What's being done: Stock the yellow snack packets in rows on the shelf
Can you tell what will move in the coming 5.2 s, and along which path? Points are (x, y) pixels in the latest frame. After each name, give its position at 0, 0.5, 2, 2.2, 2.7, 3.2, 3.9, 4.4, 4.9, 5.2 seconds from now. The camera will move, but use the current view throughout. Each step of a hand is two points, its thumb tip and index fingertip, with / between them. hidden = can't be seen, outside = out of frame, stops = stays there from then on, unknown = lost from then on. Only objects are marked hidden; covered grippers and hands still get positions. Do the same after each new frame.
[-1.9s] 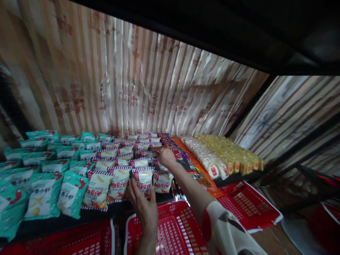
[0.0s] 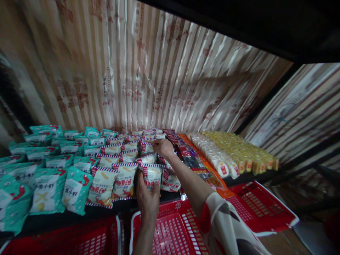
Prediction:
white snack packet with striped edges: (171, 180) (171, 180) (171, 180) (171, 180) (171, 180) (176, 212) (178, 189) (174, 181) stops
right hand: (155, 145)/(153, 144) (152, 146)/(149, 145) (159, 142)/(156, 140) (173, 149)/(168, 146) (199, 220)/(194, 204) (190, 234)/(182, 209) (184, 190)/(179, 184) (182, 178)/(180, 179) (180, 182)/(183, 174) (174, 185)/(179, 177)

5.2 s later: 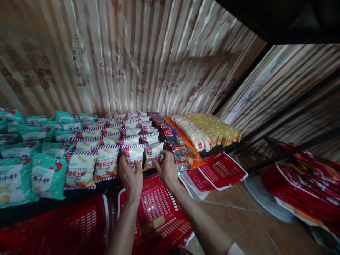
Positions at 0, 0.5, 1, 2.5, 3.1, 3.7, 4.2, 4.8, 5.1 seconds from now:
left hand: (134, 161)/(124, 154) (134, 161)/(124, 155) (135, 162)/(123, 155) (122, 219)/(124, 203) outside outside outside/(34, 237) (71, 195)/(84, 178) (75, 179)/(88, 169)
right hand: (156, 160)/(161, 153) (154, 161)/(160, 153) (156, 166)/(156, 157) (151, 230)/(146, 220) outside outside (90, 192)/(95, 178) (98, 175)/(97, 164) (101, 175)/(98, 163)

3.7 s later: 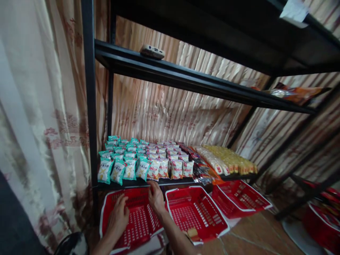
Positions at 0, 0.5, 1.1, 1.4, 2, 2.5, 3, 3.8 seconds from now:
left hand: (123, 209)/(128, 200) (143, 197)/(149, 191) (161, 176)/(161, 172) (161, 170)/(163, 167) (160, 180)/(163, 176) (155, 186)/(160, 176) (153, 191)/(157, 184) (154, 190)/(159, 182)
right hand: (151, 189)/(147, 183) (166, 178)/(164, 173) (165, 172)/(163, 167) (165, 174)/(163, 167) (168, 172)/(165, 167) (163, 171)/(160, 166) (169, 171)/(165, 167) (166, 173)/(163, 171)

